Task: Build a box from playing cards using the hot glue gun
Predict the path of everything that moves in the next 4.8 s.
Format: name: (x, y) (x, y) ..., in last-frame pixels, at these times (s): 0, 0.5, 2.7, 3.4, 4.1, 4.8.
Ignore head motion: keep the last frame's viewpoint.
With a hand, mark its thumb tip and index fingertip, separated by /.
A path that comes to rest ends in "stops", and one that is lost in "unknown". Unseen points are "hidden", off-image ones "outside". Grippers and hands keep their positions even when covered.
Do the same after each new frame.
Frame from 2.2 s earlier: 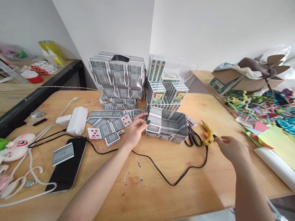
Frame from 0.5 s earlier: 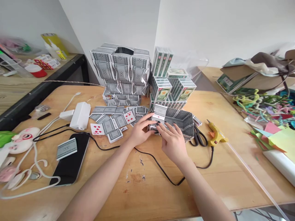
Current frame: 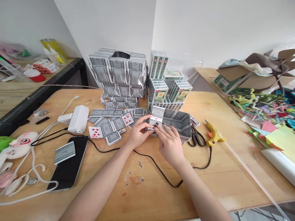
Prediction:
yellow hot glue gun: (214, 134) (214, 134) (216, 133) (214, 140) (195, 138) (170, 134)
left hand: (153, 130)/(153, 129) (153, 130)/(155, 130) (154, 130)/(155, 132) (149, 129)/(156, 131) (147, 128)/(156, 119) (147, 128)/(154, 114)
right hand: (163, 139)/(154, 130) (167, 124)/(162, 123) (209, 137)/(213, 147) (211, 147)/(212, 143) (191, 143)/(205, 143) (171, 139)/(173, 137)

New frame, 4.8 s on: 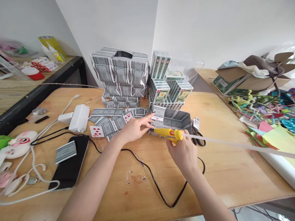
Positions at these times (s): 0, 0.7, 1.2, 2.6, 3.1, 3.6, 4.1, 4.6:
yellow hot glue gun: (171, 134) (170, 134) (171, 135) (177, 145) (226, 137) (219, 138) (220, 141) (220, 141)
left hand: (149, 128)/(156, 114) (149, 128)/(156, 114) (149, 128)/(156, 115) (148, 128)/(156, 117) (154, 138)/(157, 127) (155, 131)/(157, 130) stops
right hand: (172, 139)/(174, 137) (173, 140)/(172, 134) (175, 140)/(173, 134) (184, 143)/(182, 139) (218, 139)/(221, 142) (215, 137)/(225, 138) (163, 134)/(163, 131) (162, 132)/(164, 133)

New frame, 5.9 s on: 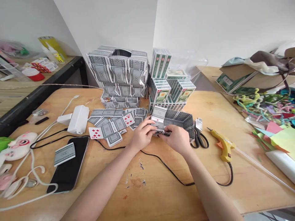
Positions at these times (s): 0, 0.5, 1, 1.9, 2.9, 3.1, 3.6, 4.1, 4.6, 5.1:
left hand: (154, 130)/(157, 131) (153, 129)/(157, 131) (154, 131)/(156, 131) (155, 132)/(158, 128) (155, 130)/(154, 117) (155, 129)/(151, 115) (160, 136)/(148, 118) (166, 139)/(152, 125) (167, 138)/(154, 124) (171, 143)/(157, 122)
right hand: (161, 134)/(165, 134) (161, 133)/(165, 135) (162, 134)/(165, 134) (163, 111)/(159, 113) (160, 109)/(157, 110) (158, 109)/(157, 111) (154, 118)/(151, 119) (154, 123)/(153, 124) (175, 120)/(170, 119) (179, 145)/(174, 137)

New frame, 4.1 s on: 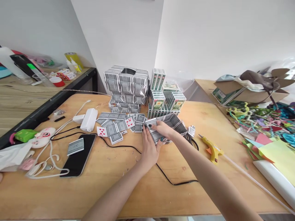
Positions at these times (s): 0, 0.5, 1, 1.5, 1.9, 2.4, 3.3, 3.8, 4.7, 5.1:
small open box of playing cards: (165, 128) (164, 128) (165, 130) (166, 133) (154, 134) (150, 133) (150, 134) (155, 136) (150, 137) (149, 137)
left hand: (159, 141)/(148, 128) (160, 140)/(150, 127) (163, 144)/(153, 126) (160, 152)/(162, 132) (165, 152)/(161, 141) (167, 149)/(165, 130) (169, 148)/(170, 136) (163, 159)/(176, 134) (165, 135)/(164, 125) (166, 134)/(166, 128)
right hand: (151, 127)/(150, 127) (168, 125)/(164, 124) (170, 146)/(168, 141) (177, 144)/(178, 136) (175, 134)/(169, 133) (173, 129)/(164, 130) (173, 131)/(166, 130) (176, 145)/(175, 136) (169, 147)/(170, 134) (163, 157)/(171, 134)

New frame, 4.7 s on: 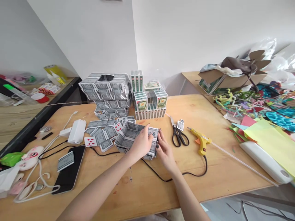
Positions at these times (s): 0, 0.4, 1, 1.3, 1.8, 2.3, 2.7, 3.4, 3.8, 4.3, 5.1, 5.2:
yellow hot glue gun: (202, 141) (202, 141) (202, 141) (202, 141) (202, 141) (202, 141) (202, 139) (193, 134) (176, 127) stops
left hand: (152, 135)/(151, 125) (153, 133)/(154, 128) (152, 133)/(154, 131) (152, 135)/(153, 129) (153, 135)/(153, 129) (153, 133)/(152, 128) (152, 133)/(151, 128) (151, 134)/(151, 127) (151, 134)/(149, 125) stops
right hand: (156, 147)/(157, 133) (151, 157)/(157, 133) (151, 155)/(157, 134) (152, 156)/(156, 134) (153, 157)/(154, 140) (158, 152)/(157, 139) (197, 143)/(208, 148) (188, 140)/(192, 146) (175, 135)/(181, 138) (174, 134)/(178, 135) stops

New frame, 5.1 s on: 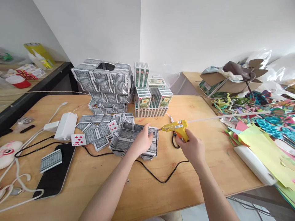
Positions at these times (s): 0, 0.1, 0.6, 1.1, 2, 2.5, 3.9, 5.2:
yellow hot glue gun: (178, 128) (178, 128) (178, 129) (178, 131) (179, 134) (179, 135) (179, 141) (179, 146)
right hand: (178, 137)/(181, 137) (178, 137)/(181, 137) (179, 138)/(182, 140) (179, 139)/(182, 140) (181, 143)/(186, 146) (182, 145)/(186, 147) (184, 152)/(186, 151) (186, 157)/(185, 156)

